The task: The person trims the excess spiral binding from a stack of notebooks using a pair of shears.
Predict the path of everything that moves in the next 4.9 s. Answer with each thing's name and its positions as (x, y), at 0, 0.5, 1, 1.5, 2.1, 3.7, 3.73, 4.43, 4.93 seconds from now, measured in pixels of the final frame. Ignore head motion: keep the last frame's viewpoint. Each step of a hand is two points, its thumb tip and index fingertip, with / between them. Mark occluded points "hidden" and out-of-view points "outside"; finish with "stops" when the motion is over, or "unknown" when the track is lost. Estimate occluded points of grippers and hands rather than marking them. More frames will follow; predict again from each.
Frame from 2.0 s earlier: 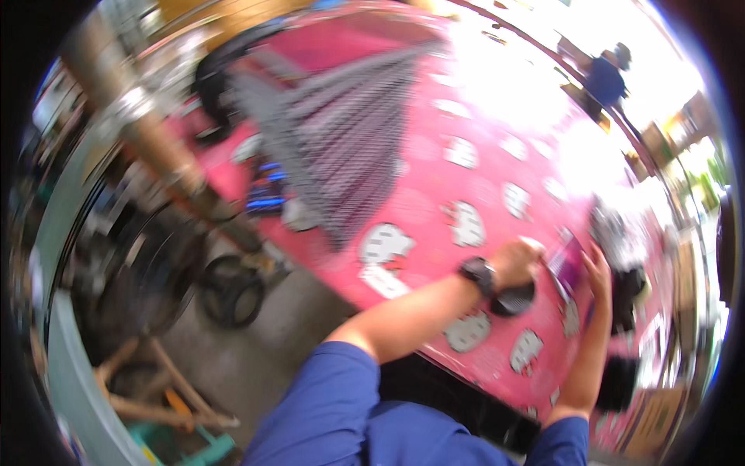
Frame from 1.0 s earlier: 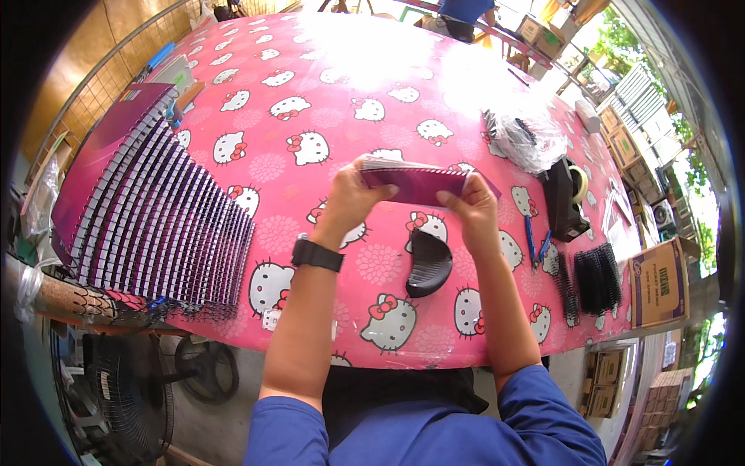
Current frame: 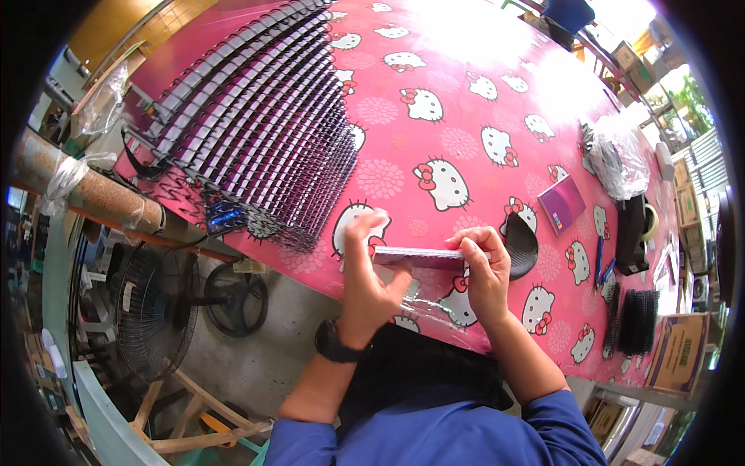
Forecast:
black spiral binding coil: hidden hidden hidden (629, 301) (499, 262) (486, 263) stops
left hand: (403, 253)/(387, 218) (440, 274)/(465, 260) (441, 273)/(458, 255) (463, 268)/(474, 250) (462, 269)/(462, 258) (410, 288)/(401, 271) (354, 282)/(340, 267) (235, 245)/(201, 229) (457, 274)/(466, 255)
right hand: (468, 241)/(462, 244) (632, 261)/(630, 261) (601, 302)/(606, 303) (639, 285)/(640, 276) (483, 275)/(485, 254) (476, 270)/(484, 256) (475, 271)/(484, 256) (464, 276)/(477, 263) (478, 275)/(479, 257)

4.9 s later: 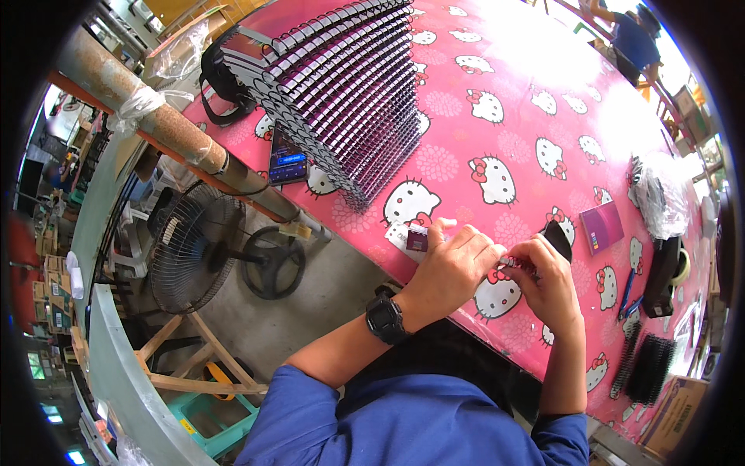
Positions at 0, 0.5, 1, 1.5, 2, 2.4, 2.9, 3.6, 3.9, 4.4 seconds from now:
purple notebook: (458, 249) (456, 250) (460, 253) (453, 250) (440, 244) (436, 245) (451, 250) (498, 246) (495, 254) (499, 254)
curved black ribbed rubber pad: (558, 240) (558, 240) (547, 249) (529, 283) (504, 246) (488, 255) (473, 227) (486, 207) stops
black spiral binding coil: (520, 264) (519, 284) (512, 316) (503, 305) (493, 294) (496, 290) (458, 263) (496, 238) (475, 241) (494, 243)
left hand: (490, 266)/(502, 248) (492, 274)/(504, 253) (487, 274)/(487, 258) (484, 278)/(486, 250) (466, 261)/(430, 201) (459, 261)/(433, 229) (454, 260)/(428, 226) (482, 241)/(478, 223) (487, 254)/(487, 239) (493, 256)/(490, 240)
right hand: (509, 271)/(514, 253) (552, 254)/(559, 224) (539, 283)/(543, 237) (542, 286)/(516, 261) (522, 278)/(496, 245) (517, 264)/(491, 243) (478, 249)/(469, 223) (512, 241)/(518, 206) (477, 273)/(497, 207) (512, 257)/(521, 234)

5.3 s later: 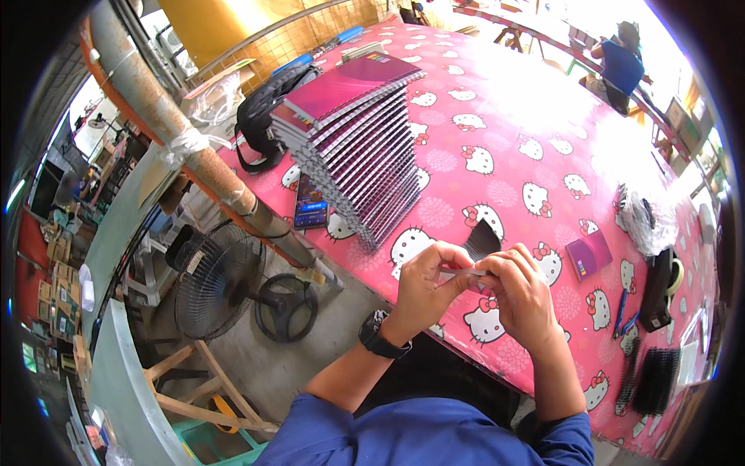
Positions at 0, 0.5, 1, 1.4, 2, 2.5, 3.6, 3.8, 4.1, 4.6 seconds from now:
purple notebook: (468, 275) (318, 59) (335, 88) (328, 92) (328, 92) (328, 92) (328, 92) (328, 92) hidden hidden
purple notebook: (589, 254) (589, 254) (589, 254) (589, 254) (589, 254) (589, 254) (505, 299) (480, 294) (464, 289) (464, 285)
black spiral binding coil: (471, 273) (317, 33) (340, 67) (329, 71) hidden hidden hidden hidden hidden hidden
left hand: (472, 278)/(465, 261) (273, 59)/(259, 49) (275, 87)/(290, 78) (282, 227)/(283, 207) (270, 243)/(250, 216) (420, 290)/(423, 287) (471, 290)/(472, 279) (452, 289)/(451, 273) (487, 300)/(503, 283) (481, 298)/(496, 285)
right hand: (489, 282)/(485, 265) (477, 64)/(468, 42) (380, 45)/(388, 45) (538, 225)/(532, 206) (628, 325)/(625, 312) (617, 249)/(619, 242) (517, 308)/(537, 297) (508, 287)/(513, 291) (518, 289)/(518, 283) (629, 356)/(631, 359)

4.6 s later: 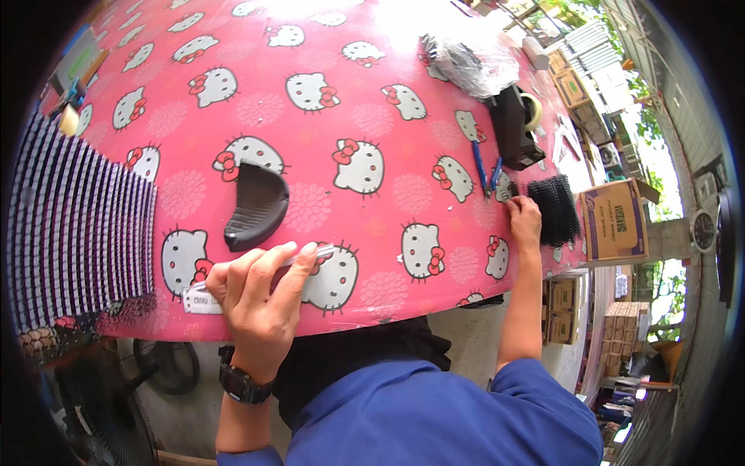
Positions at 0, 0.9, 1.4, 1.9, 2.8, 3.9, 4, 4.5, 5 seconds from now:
purple notebook: (270, 270) (279, 259) (276, 263) (287, 271) (281, 273) (275, 269) (267, 265) (273, 267) (275, 258)
curved black ribbed rubber pad: (257, 206) (257, 206) (257, 206) (257, 206) (350, 203) (320, 230) (300, 251) (275, 226) (277, 181)
black spiral binding coil: (514, 196) (388, 227) (388, 238) (395, 243) (394, 260) (365, 257) (358, 258) (328, 255) (289, 242)
left hand: (301, 269)/(308, 246) (318, 265)/(320, 250) (320, 266)/(319, 253) (338, 274)/(341, 255) (339, 281)/(331, 270) (286, 274)/(235, 256) (286, 274)/(236, 256) (286, 273)/(235, 253) (271, 265)/(251, 250)
right hand: (509, 203)/(513, 204) (364, 245)/(354, 233) (364, 258)/(352, 244) (363, 255)/(332, 219) (386, 196)/(342, 197) (335, 245)/(314, 224) (337, 255)/(305, 234) (280, 248)/(275, 215) (274, 284)/(255, 249)

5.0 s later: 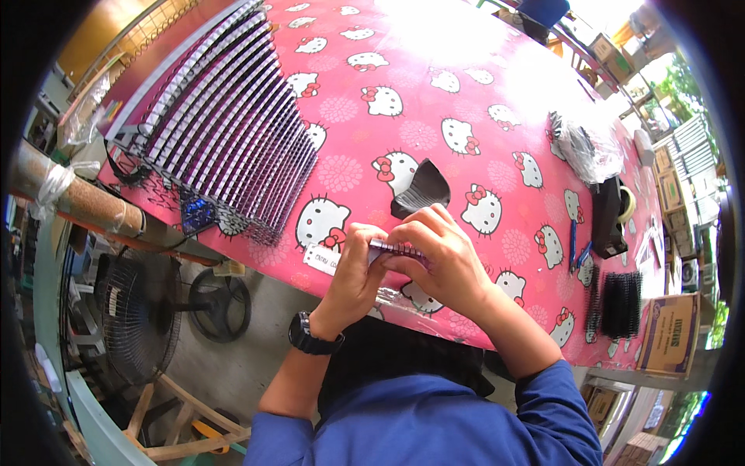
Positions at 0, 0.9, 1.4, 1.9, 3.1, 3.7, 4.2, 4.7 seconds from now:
purple notebook: (392, 254) (373, 304) (373, 300) (361, 276) (155, 55) (160, 59) stops
black spiral binding coil: (402, 249) (367, 296) (372, 296) (444, 307) (170, 70) (180, 62) stops
left hand: (392, 255)/(382, 237) (369, 296)/(351, 288) (371, 287)/(354, 279) (344, 289)/(254, 231) (86, 100)/(119, 72) (193, 240)/(178, 218) (197, 248)/(177, 221) (196, 246)/(177, 226)
right hand: (393, 268)/(392, 234) (366, 309)/(377, 287) (381, 303)/(381, 279) (420, 218)/(414, 193) outside (512, 204)/(510, 195) (504, 205)/(502, 198) (502, 211)/(499, 204)

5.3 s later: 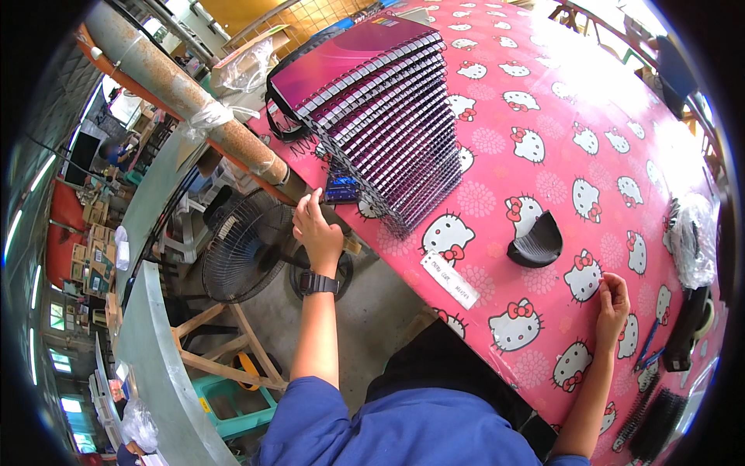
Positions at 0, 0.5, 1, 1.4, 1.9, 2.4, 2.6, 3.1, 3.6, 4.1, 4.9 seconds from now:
blue-handled cutters: (647, 349) (647, 349) (647, 349) (647, 349) (647, 349) (647, 349) (647, 349) (628, 309) (604, 270) (573, 234) (573, 234)
left hand: (325, 223)/(317, 190) (321, 220)/(315, 185) (528, 232)/(534, 225) (533, 187)/(534, 185) (535, 186)/(536, 188) (499, 290)/(505, 275) (304, 224)/(321, 211) (328, 173)/(308, 151) (267, 222)/(258, 203) (251, 84)/(308, 57) (263, 63)/(304, 51)
right hand: (605, 283)/(604, 277) (603, 283)/(602, 277) (639, 258)/(639, 249) (703, 352)/(705, 348) (674, 386)/(690, 387) (670, 369)/(687, 365) (615, 266)/(619, 259) (654, 310)/(657, 309) (598, 291)/(614, 249) (428, 64)/(441, 13) (350, 98)/(371, 36)

